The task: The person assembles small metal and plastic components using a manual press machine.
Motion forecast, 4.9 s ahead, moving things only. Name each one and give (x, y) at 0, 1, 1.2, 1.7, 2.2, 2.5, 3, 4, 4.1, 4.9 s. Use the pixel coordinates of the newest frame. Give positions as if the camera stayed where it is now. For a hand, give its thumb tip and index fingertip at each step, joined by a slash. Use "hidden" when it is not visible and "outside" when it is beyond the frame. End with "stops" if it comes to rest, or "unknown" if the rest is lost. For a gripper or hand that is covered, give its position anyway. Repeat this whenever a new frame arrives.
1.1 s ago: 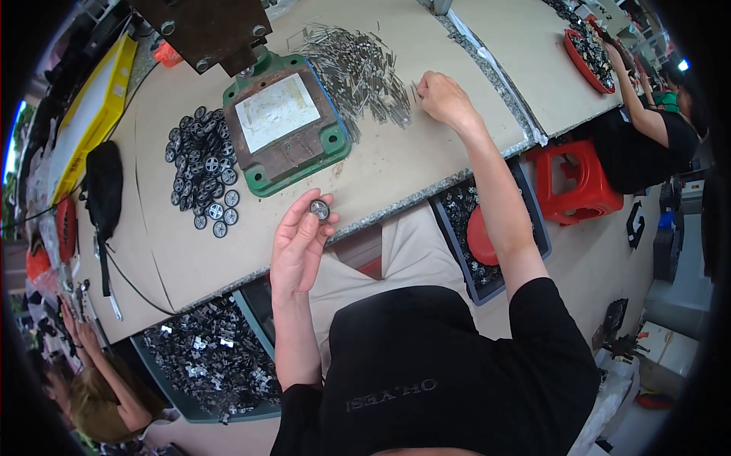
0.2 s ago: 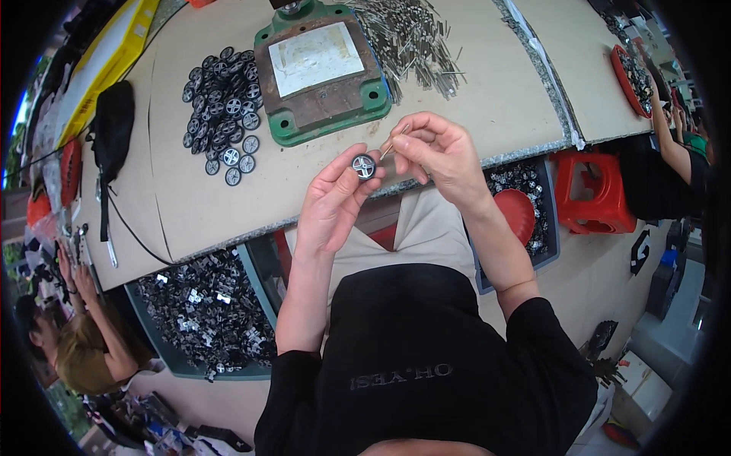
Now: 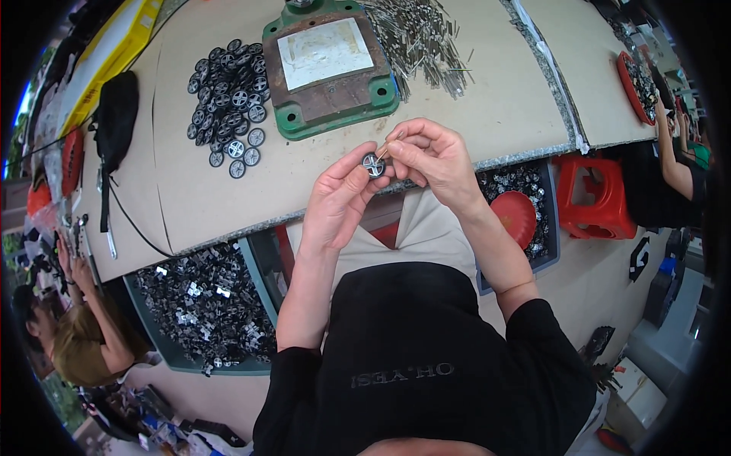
small black wheel with silver spokes: (373, 165) (371, 163) (373, 165) (384, 177) (386, 178) (385, 180) (385, 179) (390, 190) (389, 188) (395, 189)
thin metal axle pin: (382, 156) (382, 156) (386, 157) (404, 167) (406, 168) (407, 167) (407, 169) (405, 174) (404, 174) (419, 172)
small gray and black toy chassis: hidden (513, 24) (497, 41) (439, 145) (435, 159) (439, 156) (434, 145) (423, 153) (422, 150) (407, 174)
left hand: (359, 167)/(371, 142) (360, 163)/(368, 145) (362, 165)/(370, 146) (380, 179)/(384, 159) (378, 176)/(386, 159) (377, 177)/(385, 161) (382, 180)/(383, 161) (383, 189)/(386, 171) (384, 189)/(384, 169) (393, 195)/(388, 171)
right hand: (398, 144)/(389, 139) (514, 25)/(521, 25) (505, 36)/(492, 40) (446, 144)/(429, 136) (439, 157)/(422, 149) (441, 164)/(427, 149) (442, 154)/(438, 125) (428, 166)/(429, 142) (428, 163)/(429, 139) (416, 183)/(411, 156)

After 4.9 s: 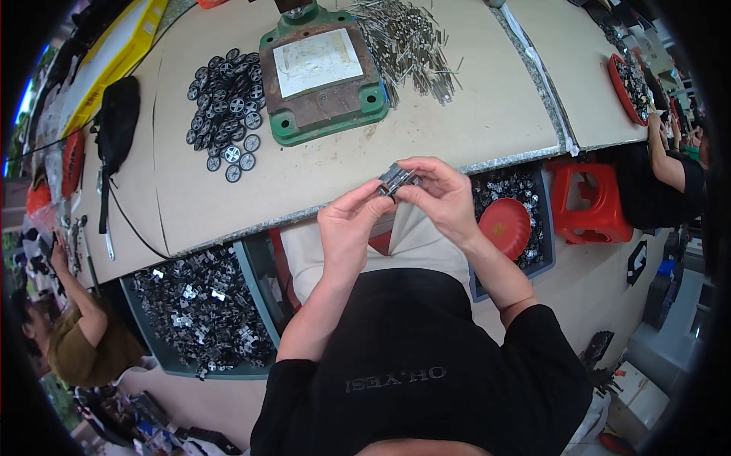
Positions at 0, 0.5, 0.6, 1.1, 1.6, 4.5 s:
small black wheel with silver spokes: (385, 194) (300, 221) (278, 234) (274, 240) (305, 222) (296, 66)
thin metal axle pin: (408, 177) (316, 197) (290, 206) (285, 210) (324, 193) hidden
small gray and black toy chassis: (396, 179) (308, 207) (284, 221) (279, 225) (313, 208) (290, 58)
small black wheel with silver spokes: (247, 162) (247, 162) (247, 162) (275, 175) (327, 185) (288, 49)
left hand: (382, 200)/(379, 177) (294, 226)/(297, 206) (272, 237)/(272, 218) (265, 242)/(268, 217) (306, 226)/(303, 201) (295, 61)/(283, 54)
right hand: (405, 187)/(400, 161) (333, 166)/(319, 150) (293, 160)/(283, 148) (279, 173)/(276, 161) (338, 186)/(331, 174) unknown

